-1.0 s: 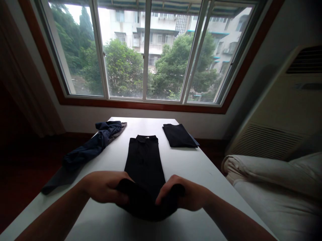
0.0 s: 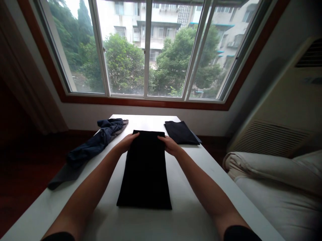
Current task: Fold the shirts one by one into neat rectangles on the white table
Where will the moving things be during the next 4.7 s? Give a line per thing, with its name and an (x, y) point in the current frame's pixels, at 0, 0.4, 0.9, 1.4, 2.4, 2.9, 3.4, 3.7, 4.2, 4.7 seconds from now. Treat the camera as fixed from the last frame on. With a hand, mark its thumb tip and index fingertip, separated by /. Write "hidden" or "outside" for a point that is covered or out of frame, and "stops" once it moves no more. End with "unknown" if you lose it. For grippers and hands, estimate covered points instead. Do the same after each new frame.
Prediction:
right hand: (156, 137)/(155, 138) (152, 141)/(152, 142) (154, 141)/(155, 141) (149, 142)/(147, 143) (150, 140)/(148, 141) (154, 137)/(153, 139) (152, 139)/(151, 138) (150, 140)/(149, 139) (146, 141)/(145, 142) (145, 143)/(145, 142)

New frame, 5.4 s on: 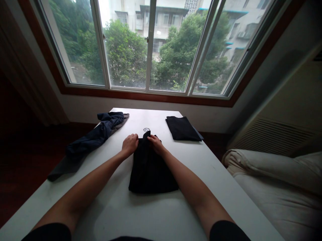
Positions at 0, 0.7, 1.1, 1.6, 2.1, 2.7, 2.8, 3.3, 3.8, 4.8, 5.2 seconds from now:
black collared shirt: (151, 167) (150, 166) (151, 165) (150, 164) (154, 161) (152, 162) (152, 161) (150, 162) (150, 161) (150, 161) (153, 159)
left hand: (138, 141)/(138, 141) (135, 140)/(135, 137) (148, 157)/(147, 146) (141, 152)/(144, 145) (153, 165)/(153, 153) (158, 198)/(168, 180) (158, 200)/(169, 181) (157, 190)/(166, 184) (158, 189)/(166, 185) (161, 188)/(168, 184) (161, 187)/(170, 183)
right hand: (147, 138)/(147, 138) (147, 139)/(146, 138) (156, 140)/(157, 137) (162, 138)/(162, 136) (166, 137)/(164, 137) (143, 149)/(140, 144) (142, 150)/(139, 143) (139, 151)/(136, 144) (136, 146)/(136, 138) (153, 155)/(152, 145) (156, 143)/(157, 136)

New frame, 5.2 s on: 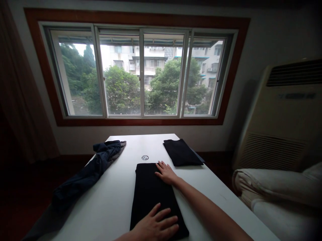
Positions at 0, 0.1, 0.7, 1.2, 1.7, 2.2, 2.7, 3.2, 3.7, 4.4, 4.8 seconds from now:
black collared shirt: (154, 195) (154, 196) (154, 199) (154, 197) (153, 201) (151, 201) (152, 202) (150, 198) (151, 199) (152, 199) (154, 196)
left hand: (169, 239)/(178, 229) (169, 240)/(178, 229) outside/(179, 232) (169, 239)/(178, 231) outside/(182, 238) outside/(182, 238) outside/(181, 237) outside/(180, 238) outside stops
right hand: (155, 173)/(156, 164) (155, 171)/(157, 162) (148, 191)/(144, 178) (146, 170)/(147, 162) (137, 196)/(134, 181) (133, 173)/(136, 163) (138, 191)/(134, 182) (135, 169)/(137, 163) (145, 171)/(143, 167) (145, 166)/(142, 160) (154, 163)/(154, 165)

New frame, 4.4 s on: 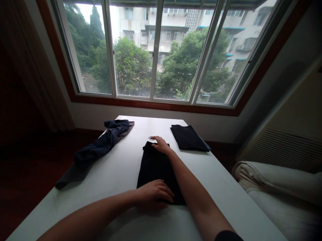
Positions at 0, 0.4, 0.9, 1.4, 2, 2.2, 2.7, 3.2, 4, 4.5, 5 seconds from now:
left hand: (168, 209)/(175, 206) (169, 209)/(177, 205) (167, 204)/(176, 199) stops
right hand: (153, 144)/(151, 139) (162, 143)/(161, 144) (174, 137)/(169, 137) (167, 144)/(170, 143) (170, 146)/(173, 145) (171, 147)/(173, 145) (170, 146)/(172, 145) stops

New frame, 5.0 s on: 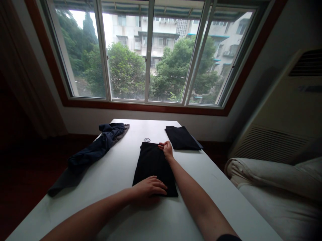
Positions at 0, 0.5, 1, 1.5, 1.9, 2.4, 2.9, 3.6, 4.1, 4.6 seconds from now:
black collared shirt: (154, 167) (154, 168) (154, 168) (154, 168) (154, 167) (152, 165) (152, 160) (148, 152) (158, 157) (179, 136)
left hand: (160, 202)/(169, 198) (160, 202)/(169, 197) (160, 202)/(169, 197) (160, 201)/(168, 198) (158, 197)/(165, 191) (143, 182)/(154, 175) (136, 157)/(137, 156) (133, 148)/(132, 148) (142, 141)/(137, 141) (168, 108)/(165, 109)
right hand: (164, 145)/(165, 144) (164, 144)/(165, 143) (163, 145)/(165, 145) (164, 147)/(165, 144) (163, 147)/(163, 146) (163, 148)/(162, 147) (153, 149)/(150, 150) (155, 161)/(154, 157) (182, 135)/(180, 134) (197, 107)/(198, 109)

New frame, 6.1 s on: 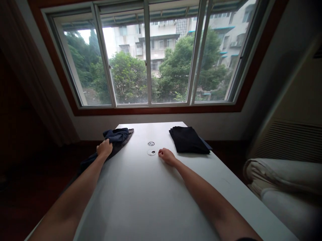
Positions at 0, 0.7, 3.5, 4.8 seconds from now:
navy blue shirt: (104, 147) (161, 201) (123, 184) (127, 169)
left hand: (111, 143)/(111, 143) (144, 167)/(145, 166) (117, 134)/(118, 138) (86, 104)/(86, 102)
right hand: (160, 155)/(159, 155) (159, 151)/(158, 153) (157, 161)/(153, 160) (188, 90)/(191, 93)

